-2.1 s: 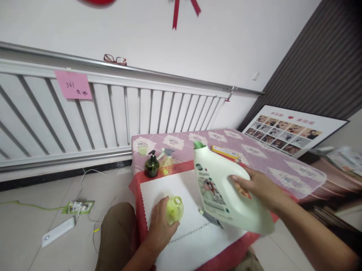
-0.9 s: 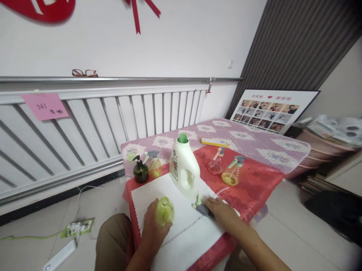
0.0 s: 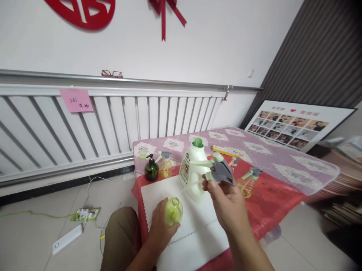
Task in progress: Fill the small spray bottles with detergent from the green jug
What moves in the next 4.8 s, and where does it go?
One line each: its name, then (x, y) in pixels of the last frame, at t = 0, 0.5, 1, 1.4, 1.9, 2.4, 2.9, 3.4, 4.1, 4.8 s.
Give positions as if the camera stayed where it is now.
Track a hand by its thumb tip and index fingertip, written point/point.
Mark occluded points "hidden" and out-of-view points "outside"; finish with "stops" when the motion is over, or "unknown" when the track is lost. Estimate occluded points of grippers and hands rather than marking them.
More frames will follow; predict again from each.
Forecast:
grey trigger spray head: (219, 170) (204, 170) (185, 181) (178, 190) (176, 191) (177, 193) (177, 195) (175, 196) stops
left hand: (173, 224)/(166, 200) (174, 224)/(166, 200) (173, 224)/(166, 199) (173, 224)/(166, 200) (173, 224)/(166, 200) (173, 224)/(167, 200) (173, 223)/(167, 200) (172, 225)/(166, 201) (171, 223)/(166, 201) (175, 227)/(171, 208)
right hand: (209, 179)/(210, 176) (193, 179)/(195, 177) (181, 191)/(181, 188) (176, 199)/(174, 194) (175, 199)/(173, 191) (174, 202)/(172, 198) (173, 203)/(172, 194) (174, 204)/(170, 195) (174, 203)/(170, 195) (174, 204)/(168, 199)

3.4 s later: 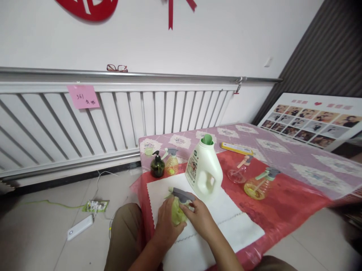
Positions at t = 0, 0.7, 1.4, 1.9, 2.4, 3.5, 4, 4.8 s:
left hand: (178, 223)/(172, 199) (178, 222)/(172, 199) (182, 226)/(177, 207) (181, 224)/(176, 205) (179, 223)/(173, 199) stops
right hand: (181, 203)/(176, 194) (181, 203)/(177, 194) (181, 204)/(175, 198) (179, 203)/(176, 197) (178, 202)/(182, 197) (177, 201)/(183, 199) (182, 204)/(182, 193) (179, 202)/(181, 198)

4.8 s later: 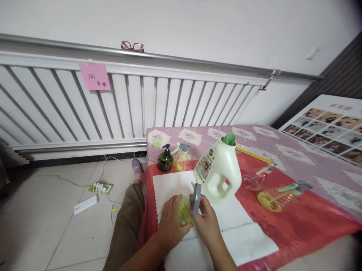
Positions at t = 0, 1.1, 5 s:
right hand: (188, 203)/(190, 199) (190, 207)/(190, 196) (283, 181)/(282, 177)

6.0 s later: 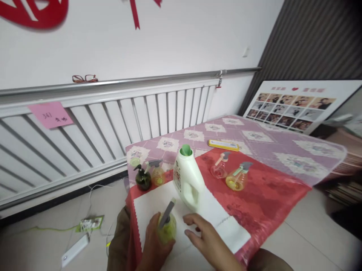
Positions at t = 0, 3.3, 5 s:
yellow-green spray bottle: (167, 230) (255, 197) (255, 197)
grey trigger spray head: (167, 213) (265, 186) (265, 186)
yellow-green spray bottle: (158, 176) (158, 176) (167, 210)
grey trigger spray head: (154, 163) (154, 163) (168, 193)
right hand: (187, 232)/(183, 223) (263, 200)/(274, 192) (166, 197)/(169, 195)

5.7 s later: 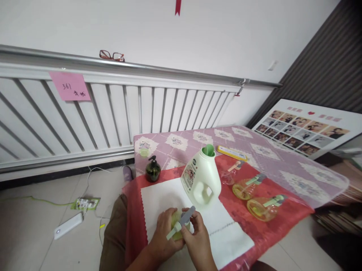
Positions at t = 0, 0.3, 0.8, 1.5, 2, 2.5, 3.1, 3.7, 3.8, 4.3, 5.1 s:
grey trigger spray head: (186, 218) (187, 221) (189, 221) (189, 218) (189, 217) (190, 216) (214, 211) (248, 231) (235, 230) (191, 226) (150, 191)
left hand: (181, 235)/(176, 211) (181, 233)/(176, 211) (181, 234)/(176, 210) (183, 235)/(175, 210) (183, 235)/(175, 210) (181, 233)/(175, 210) (179, 240)/(173, 210) (179, 244)/(172, 207) (178, 244)/(170, 205) (173, 232)/(179, 220) (153, 197)/(151, 198)
right hand: (181, 223)/(183, 212) (182, 224)/(180, 213) (182, 222)/(182, 211) (180, 222)/(182, 209) (180, 223)/(180, 212) (179, 221)/(179, 211) (197, 215)/(196, 205) (216, 221)/(219, 211) (209, 220)/(210, 209) (186, 215)/(179, 203) (193, 221)/(190, 211)

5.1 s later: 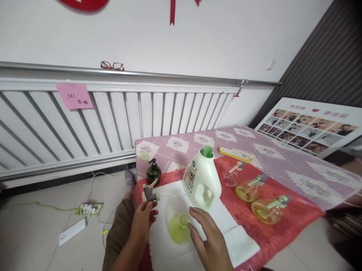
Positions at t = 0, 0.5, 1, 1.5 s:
left hand: (154, 200)/(152, 201) (153, 202)/(153, 203) (155, 202)/(155, 202) (162, 220)/(160, 213)
right hand: (192, 223)/(189, 213) (205, 231)/(201, 222) (203, 232)/(199, 222) (221, 210)/(225, 203)

